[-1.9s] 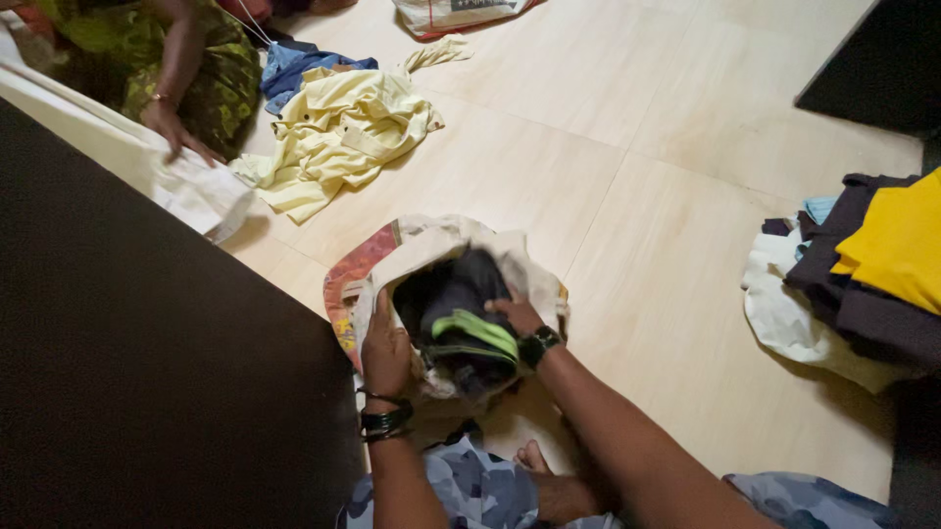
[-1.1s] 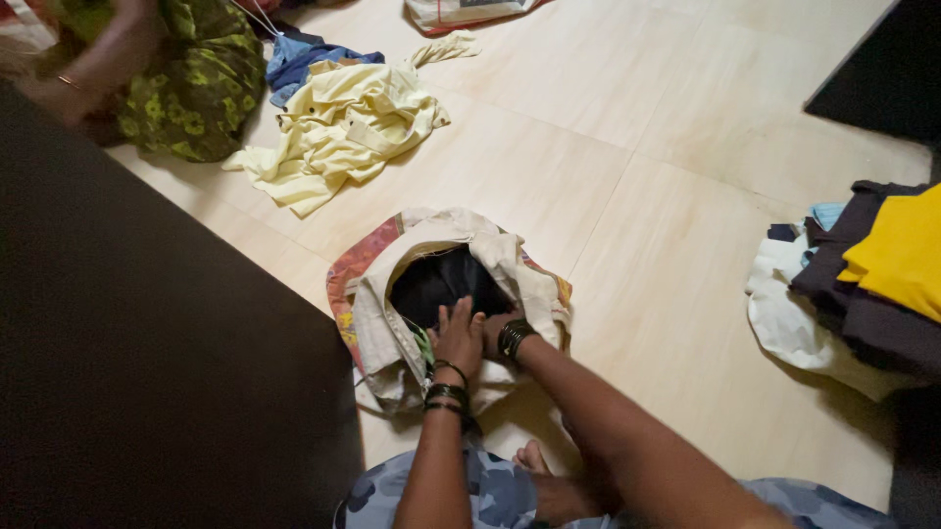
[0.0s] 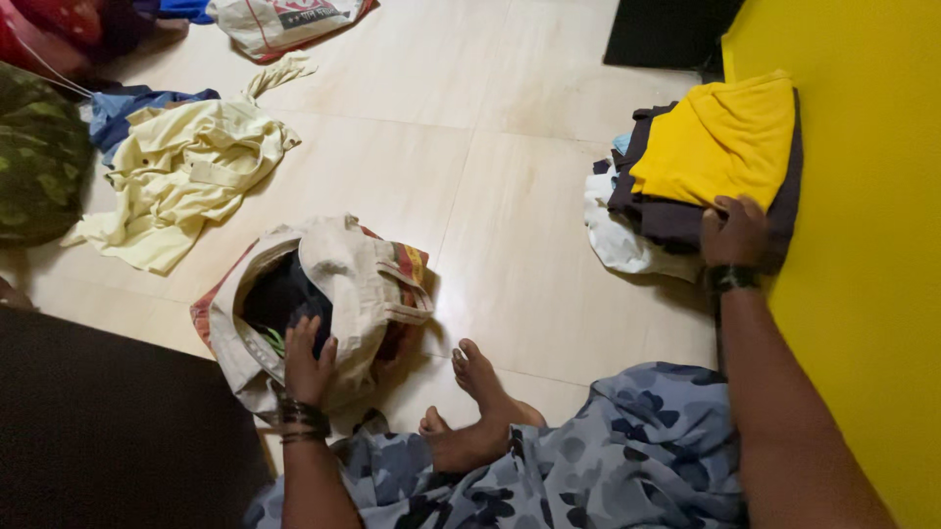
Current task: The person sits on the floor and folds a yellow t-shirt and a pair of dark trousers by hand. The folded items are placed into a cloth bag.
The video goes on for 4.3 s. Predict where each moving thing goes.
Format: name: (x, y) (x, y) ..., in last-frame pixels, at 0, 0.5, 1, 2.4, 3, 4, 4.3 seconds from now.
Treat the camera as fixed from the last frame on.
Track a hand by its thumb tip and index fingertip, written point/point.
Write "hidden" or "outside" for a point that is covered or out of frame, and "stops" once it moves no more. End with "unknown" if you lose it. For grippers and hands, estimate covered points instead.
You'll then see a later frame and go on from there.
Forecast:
yellow t-shirt: (720, 143) (714, 152) (716, 138) (545, 333) (546, 314) (543, 325) (534, 322)
left hand: (333, 341)/(316, 318) (362, 378)/(344, 355) (368, 399)/(352, 356) (503, 341)/(494, 309) (421, 306)/(422, 299) (477, 314)/(486, 315) (460, 305)/(471, 323)
right hand: (709, 213)/(718, 203) (716, 216)/(747, 207) (725, 178)/(737, 184) (592, 314)/(582, 297) (674, 269)/(673, 255) (615, 286)/(616, 273) (595, 312)/(617, 272)

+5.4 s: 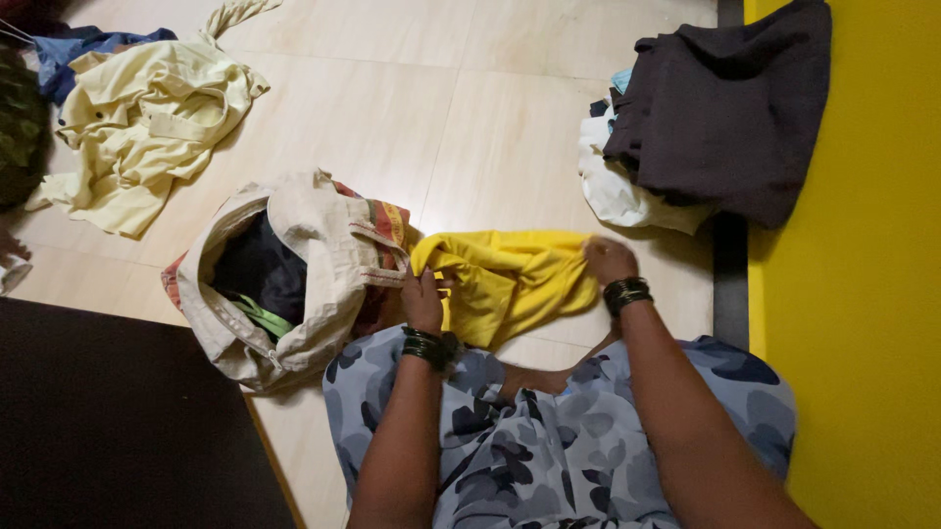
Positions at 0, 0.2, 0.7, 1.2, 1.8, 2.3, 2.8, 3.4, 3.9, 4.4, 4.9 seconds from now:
yellow t-shirt: (503, 279) (504, 236) (555, 260) (533, 282) (543, 291) (540, 285) (541, 278) (541, 279) (540, 279) (533, 280) (529, 282)
left hand: (426, 270)/(429, 256) (399, 263)/(413, 259) (364, 257)/(368, 227) (391, 264)/(377, 251) (404, 270)/(408, 256) (412, 268)/(414, 255) (429, 277)/(419, 260) (448, 293)/(410, 246) (454, 308)/(422, 252) (447, 304)/(439, 259) (444, 303)/(456, 291)
right hand: (587, 247)/(590, 246) (647, 207)/(642, 205) (862, 219)/(806, 187) (686, 227)/(684, 213) (680, 243)/(665, 240) (696, 220)/(679, 215) (660, 230)/(658, 204) (643, 241)/(645, 212) (629, 244)/(636, 209) (624, 271)/(628, 224) (624, 246)/(624, 227)

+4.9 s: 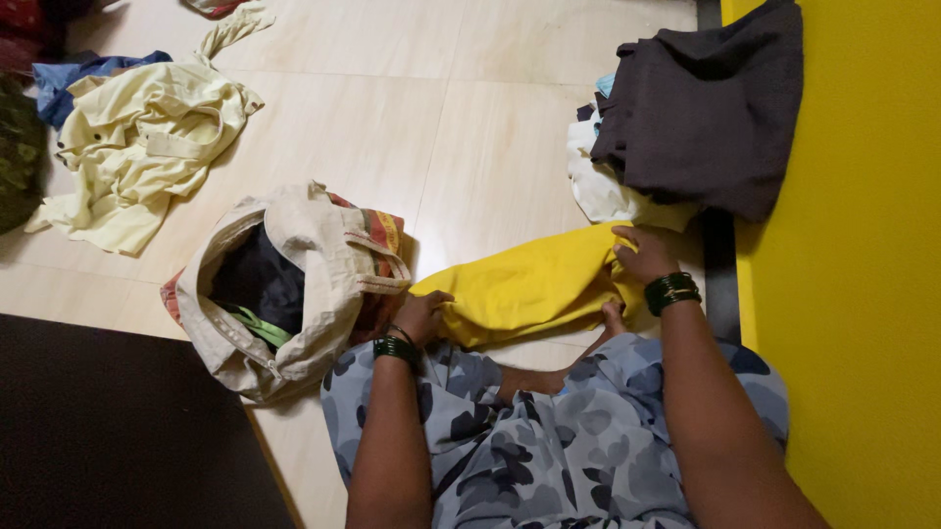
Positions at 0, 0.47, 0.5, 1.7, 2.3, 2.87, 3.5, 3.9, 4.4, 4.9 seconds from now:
yellow t-shirt: (523, 287) (527, 288) (527, 288) (543, 281) (546, 279) (554, 265) (544, 244) (534, 195) (526, 243) (525, 231)
left hand: (440, 310)/(451, 298) (445, 305)/(448, 299) (447, 305)/(447, 299) (444, 300)/(457, 282) (440, 289)/(445, 267) (383, 268)/(390, 247) (356, 187)/(366, 164) (382, 224)/(388, 205) (437, 299)/(417, 286) (401, 268)/(397, 246)
right hand: (616, 248)/(616, 230) (631, 234)/(630, 226) (632, 233)/(630, 225) (645, 239)/(647, 220) (652, 233)/(649, 218) (750, 206)/(750, 187) (759, 158)/(747, 145) (767, 188)/(738, 195) (653, 265)/(668, 266) (683, 254)/(674, 239)

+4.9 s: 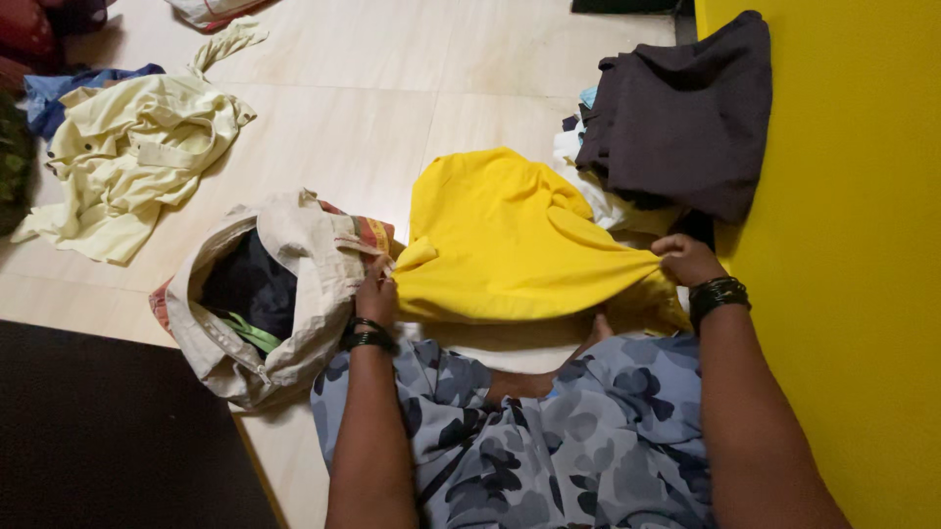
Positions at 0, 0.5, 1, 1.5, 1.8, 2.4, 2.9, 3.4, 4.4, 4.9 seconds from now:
yellow t-shirt: (512, 242) (506, 251) (521, 253) (531, 233) (539, 254) (529, 267) (506, 303) (531, 309) (504, 238) (502, 216)
left hand: (390, 280)/(386, 258) (378, 280)/(375, 264) (369, 276)/(366, 257) (307, 227)/(286, 190) (295, 226)/(290, 198) (352, 222)/(345, 222) (529, 282)/(536, 259) (434, 301)/(429, 291) (419, 173)/(415, 137) (448, 300)/(439, 286)
right hand: (664, 264)/(656, 249) (633, 283)/(654, 277) (687, 235)/(692, 210) (795, 168)/(814, 130) (810, 189)/(823, 170) (688, 152)/(695, 148) (540, 280)/(531, 247) (576, 277)/(565, 257) (597, 136)/(586, 128) (574, 285)/(575, 269)

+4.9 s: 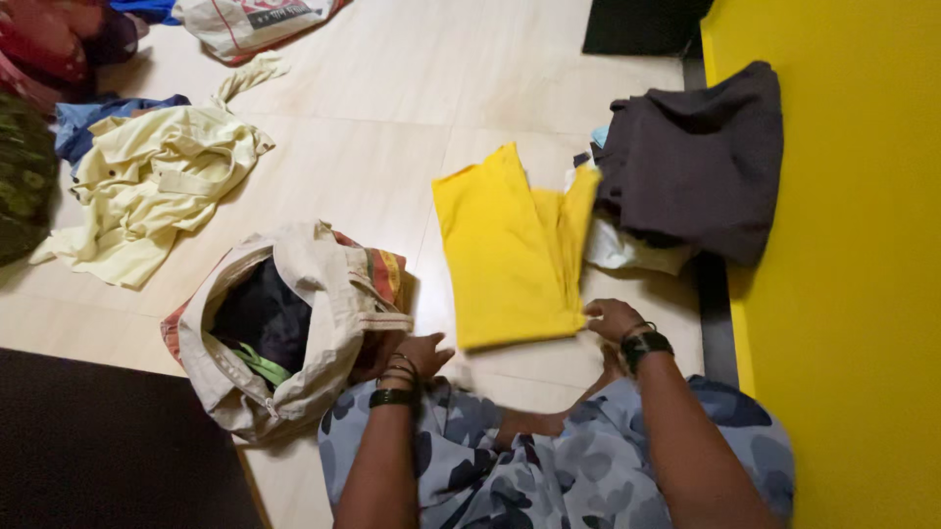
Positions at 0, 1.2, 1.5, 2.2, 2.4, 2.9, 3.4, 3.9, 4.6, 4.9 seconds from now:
yellow t-shirt: (512, 253) (488, 298) (496, 299) (495, 296) (497, 296) (490, 293) (495, 287) (505, 292) stops
left hand: (456, 338)/(447, 323) (495, 371)/(487, 357) (496, 371)/(487, 357) (526, 375)/(517, 357) (520, 355)/(510, 355) (477, 315)/(477, 315) (533, 374)/(530, 363) (499, 361)/(491, 353) (479, 358)/(454, 326) (475, 352)/(458, 325)
right hand: (584, 323)/(584, 307) (539, 312)/(555, 285) (638, 283)/(663, 285) (610, 297)/(618, 290) (618, 290)/(617, 284) (511, 325)/(503, 308) (578, 287)/(597, 277) (529, 369)/(544, 364) (533, 365)/(525, 345) (546, 371)/(540, 356)

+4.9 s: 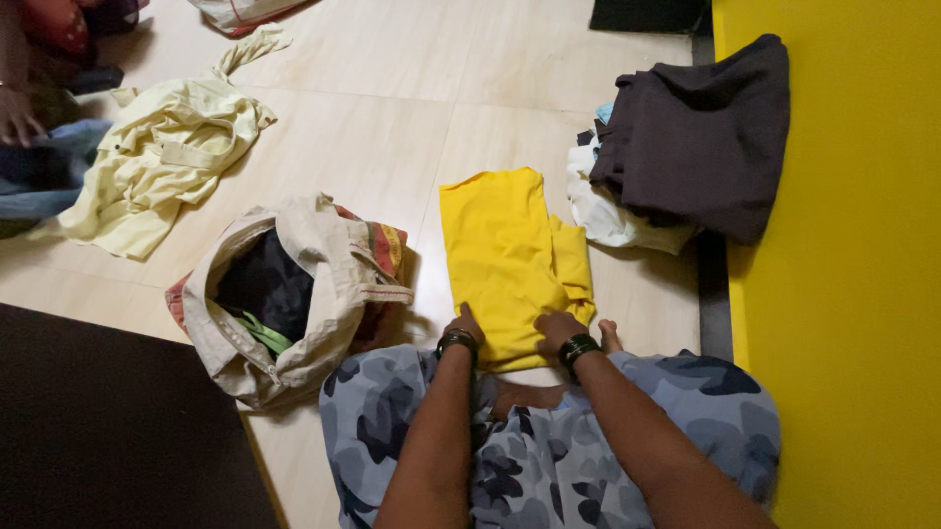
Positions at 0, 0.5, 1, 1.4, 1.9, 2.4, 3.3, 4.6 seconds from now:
yellow t-shirt: (512, 267) (514, 268) (514, 260) (513, 273) (507, 256) (515, 291) (526, 280) (531, 279)
left hand: (476, 327)/(460, 300) (503, 360)/(484, 321) (476, 326)/(472, 311) (491, 352)/(480, 331) (460, 309)/(468, 285) (469, 327)/(467, 316) (493, 305)/(460, 283) (509, 333)/(515, 312)
right hand: (545, 345)/(540, 330) (554, 321)/(552, 313) (550, 316)/(551, 307) (539, 377)/(544, 348) (562, 311)/(553, 295) (564, 305)/(556, 288) (499, 342)/(498, 292) (542, 312)/(551, 300)

